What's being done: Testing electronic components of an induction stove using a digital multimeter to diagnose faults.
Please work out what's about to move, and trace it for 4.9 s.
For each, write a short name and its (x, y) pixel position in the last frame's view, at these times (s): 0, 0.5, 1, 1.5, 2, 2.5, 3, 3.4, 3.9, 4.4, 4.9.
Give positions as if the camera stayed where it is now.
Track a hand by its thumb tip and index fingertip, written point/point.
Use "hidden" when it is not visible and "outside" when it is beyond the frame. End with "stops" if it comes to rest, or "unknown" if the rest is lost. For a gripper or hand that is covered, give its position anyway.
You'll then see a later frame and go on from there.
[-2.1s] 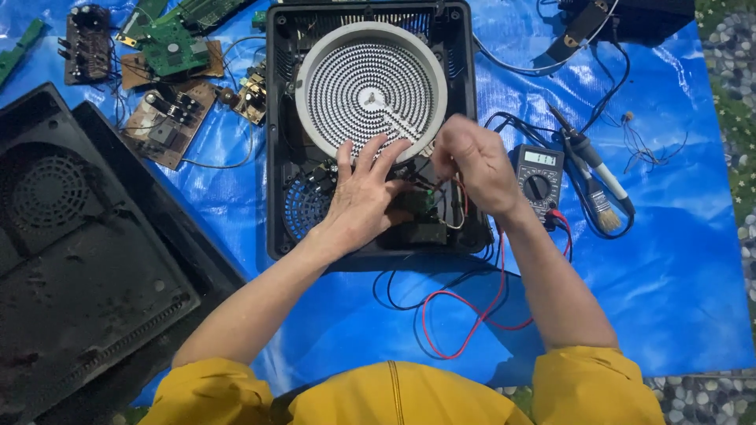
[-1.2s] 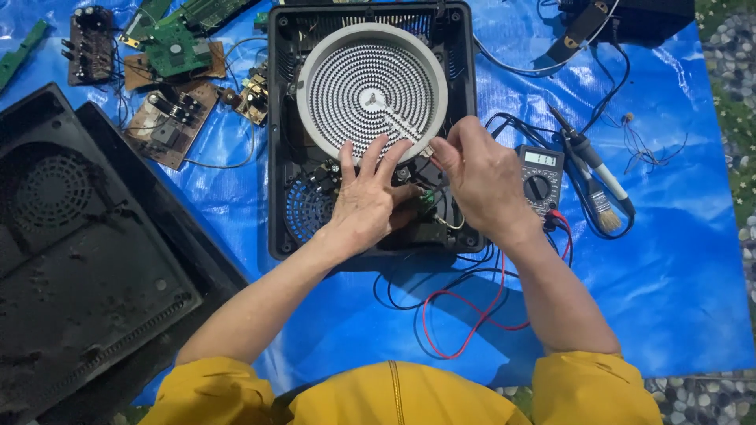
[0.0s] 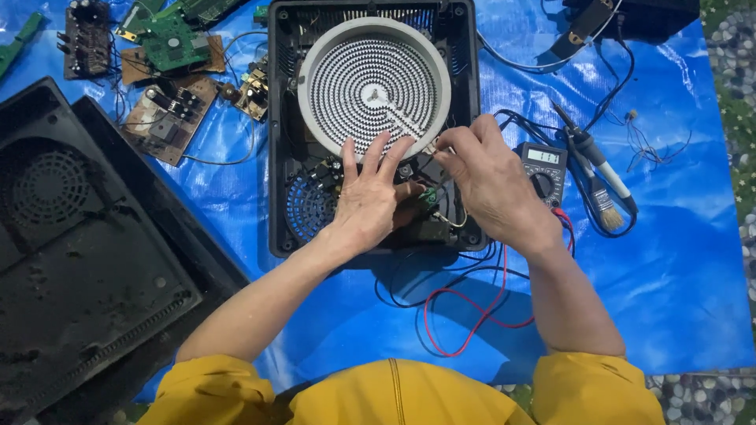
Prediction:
left hand: (411, 212)/(418, 188) (416, 212)/(417, 190) (411, 212)/(417, 189) (411, 212)/(415, 187) (414, 211)/(412, 186) (411, 213)/(410, 185) (404, 215)/(409, 184) (411, 211)/(409, 184) (412, 209)/(409, 182) (419, 203)/(406, 184) (407, 195)/(399, 186)
right hand: (442, 156)/(433, 148) (451, 180)/(418, 164) (445, 158)/(441, 144) (455, 149)/(458, 142) (455, 169)/(441, 160) (458, 164)/(439, 152) (450, 160)/(442, 156) (450, 163)/(436, 160) (444, 157)/(437, 155) (470, 151)/(461, 144) (454, 161)/(447, 157)

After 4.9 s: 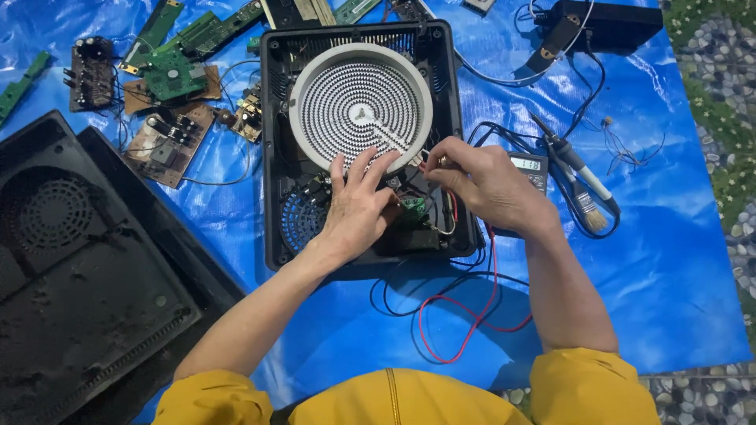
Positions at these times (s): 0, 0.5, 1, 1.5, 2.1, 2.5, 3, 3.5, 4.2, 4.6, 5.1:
thin black wire: (416, 183) (416, 185) (411, 185) (410, 191) (401, 193) stops
right hand: (436, 173)/(429, 170) (438, 172)/(429, 171) (427, 173)/(421, 172) (433, 180)/(427, 171) (416, 183)/(409, 178) stops

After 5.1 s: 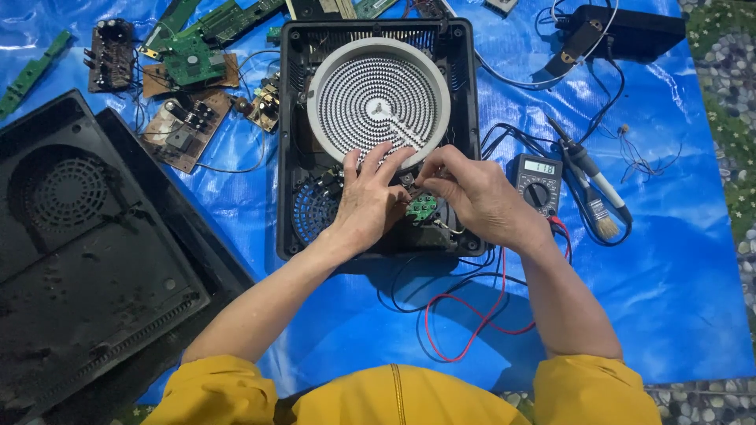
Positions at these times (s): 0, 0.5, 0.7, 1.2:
right hand: (429, 181)/(422, 176) (428, 183)/(410, 166) (428, 180)/(411, 159) (428, 179)/(427, 157)

